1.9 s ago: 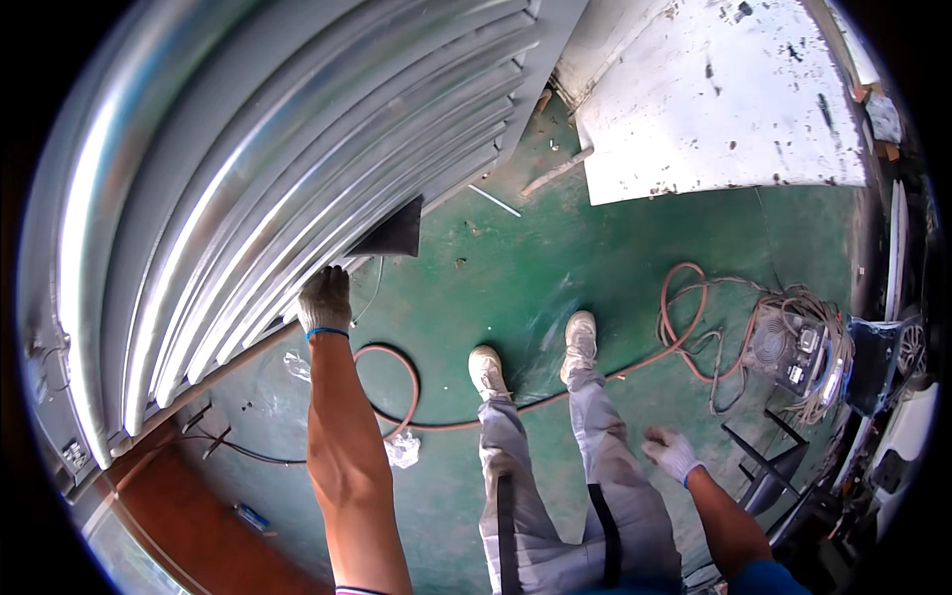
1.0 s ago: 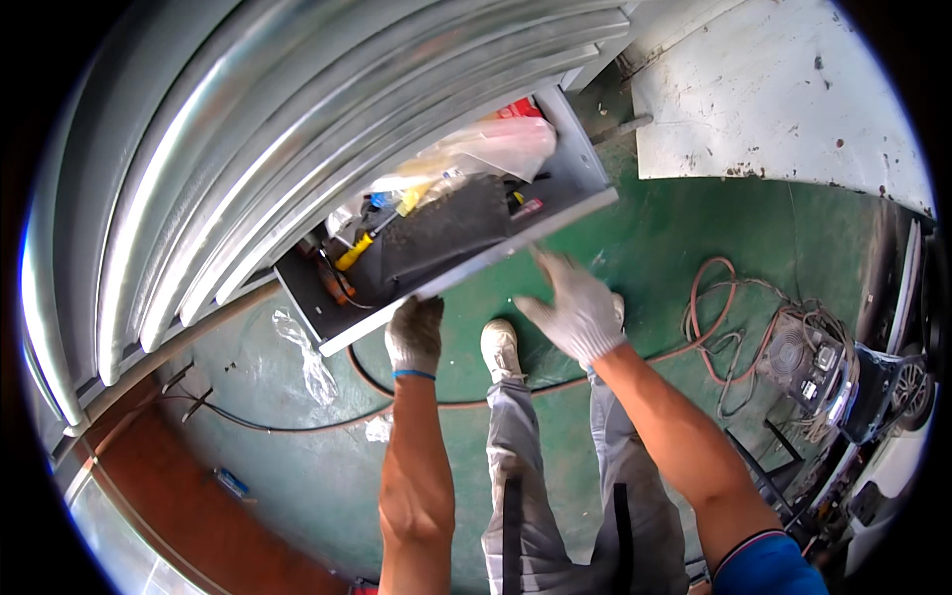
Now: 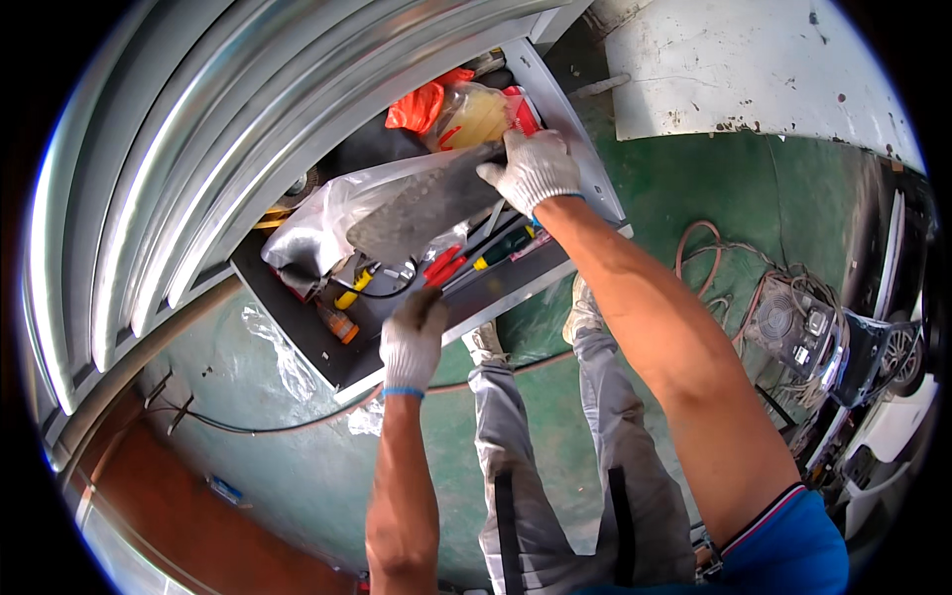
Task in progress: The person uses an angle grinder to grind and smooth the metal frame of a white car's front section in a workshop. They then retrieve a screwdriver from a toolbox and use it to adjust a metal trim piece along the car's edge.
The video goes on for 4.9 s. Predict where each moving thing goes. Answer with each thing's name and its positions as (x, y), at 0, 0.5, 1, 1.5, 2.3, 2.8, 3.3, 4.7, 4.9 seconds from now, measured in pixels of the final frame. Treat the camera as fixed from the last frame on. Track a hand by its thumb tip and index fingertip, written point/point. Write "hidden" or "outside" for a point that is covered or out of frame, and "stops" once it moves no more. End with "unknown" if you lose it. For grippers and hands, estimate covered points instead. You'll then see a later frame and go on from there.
dark gray flexible sheet: (428, 205) (434, 224) (456, 236) (456, 236) hidden hidden hidden hidden hidden
long screwdriver with green and yellow handle: (482, 263) (478, 268) (545, 338) (645, 566) (709, 589) (711, 584) (756, 545) (808, 487) (812, 492)
left hand: (445, 308)/(443, 295) (401, 296)/(392, 270) (405, 450)/(402, 434) (695, 508)/(692, 488) (780, 552)/(778, 548) (735, 575)/(732, 573) (761, 543)/(761, 543) (819, 472)/(819, 469) (825, 481)/(824, 479)
right hand: (487, 167)/(514, 152) (496, 255)/(495, 251) (592, 362)/(580, 325) (634, 580)/(631, 554) (689, 587)/(689, 576) (702, 582)/(700, 578) (746, 551)/(746, 543) (806, 494)/(804, 491) (809, 494)/(805, 492)

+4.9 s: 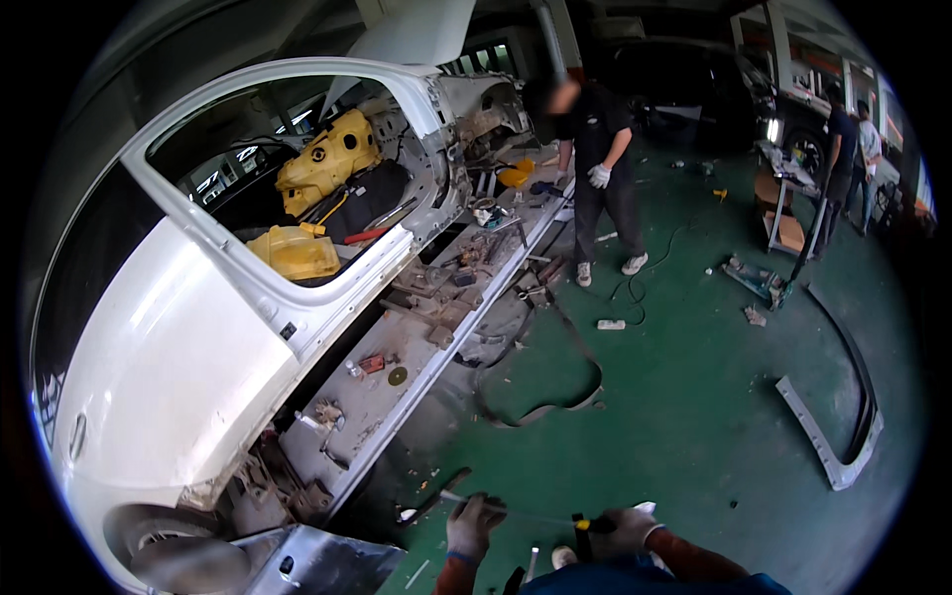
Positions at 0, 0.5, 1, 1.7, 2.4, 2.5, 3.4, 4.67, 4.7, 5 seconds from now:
long screwdriver with green and yellow handle: (577, 524) (549, 342) (508, 243) (452, 193) (417, 185) (415, 186) (443, 188) stops
left hand: (488, 508)/(488, 501) (465, 324)/(471, 327) (445, 249)/(449, 251) (420, 226)/(423, 224) (409, 226)/(410, 225) (408, 228)/(410, 226) (417, 228)/(419, 224) stops
right hand: (594, 543)/(601, 527) (561, 357)/(565, 355) (525, 249)/(525, 245) (464, 173)/(463, 171) (413, 159)/(410, 162) (409, 162)/(406, 165) (447, 167)/(441, 166) stops

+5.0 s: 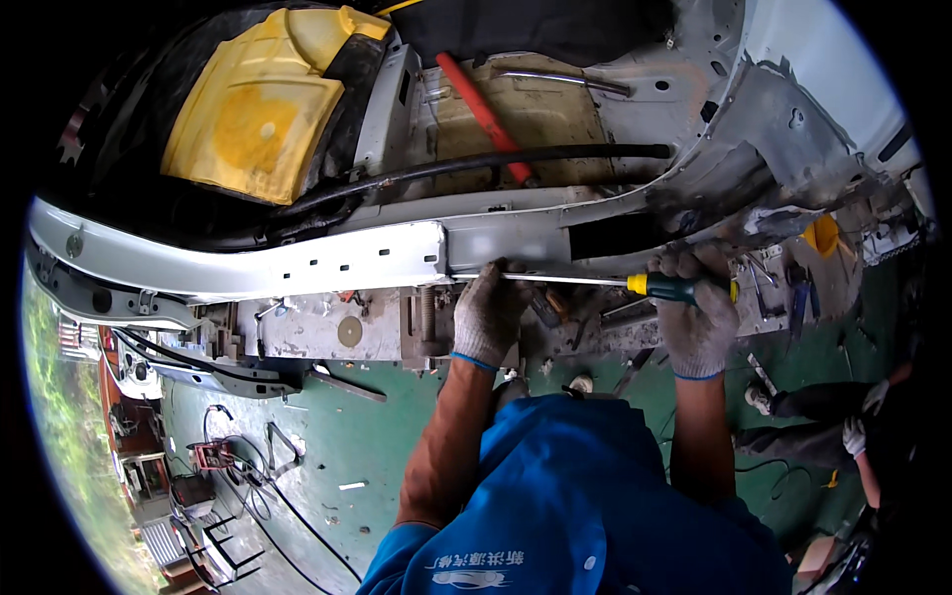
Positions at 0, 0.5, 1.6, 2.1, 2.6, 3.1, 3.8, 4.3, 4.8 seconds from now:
long screwdriver with green and yellow handle: (634, 283) (625, 305) (595, 212) (583, 177) (592, 212) (570, 175) (582, 196) (569, 183) (609, 218)
left hand: (488, 268)/(503, 262) (481, 274)/(497, 267) (472, 256)/(494, 257) (471, 253)/(499, 249) (473, 257)/(501, 251) (471, 254)/(497, 249) (476, 255)/(502, 254) (472, 252)/(498, 254) (482, 253)/(506, 252)
right hand: (707, 290)/(708, 247) (690, 318)/(697, 277) (658, 162)/(642, 132) (631, 113)/(608, 101) (639, 161)/(626, 138) (595, 100)/(582, 85) (615, 123)/(606, 113) (596, 110)/(585, 95) (667, 173)/(666, 150)

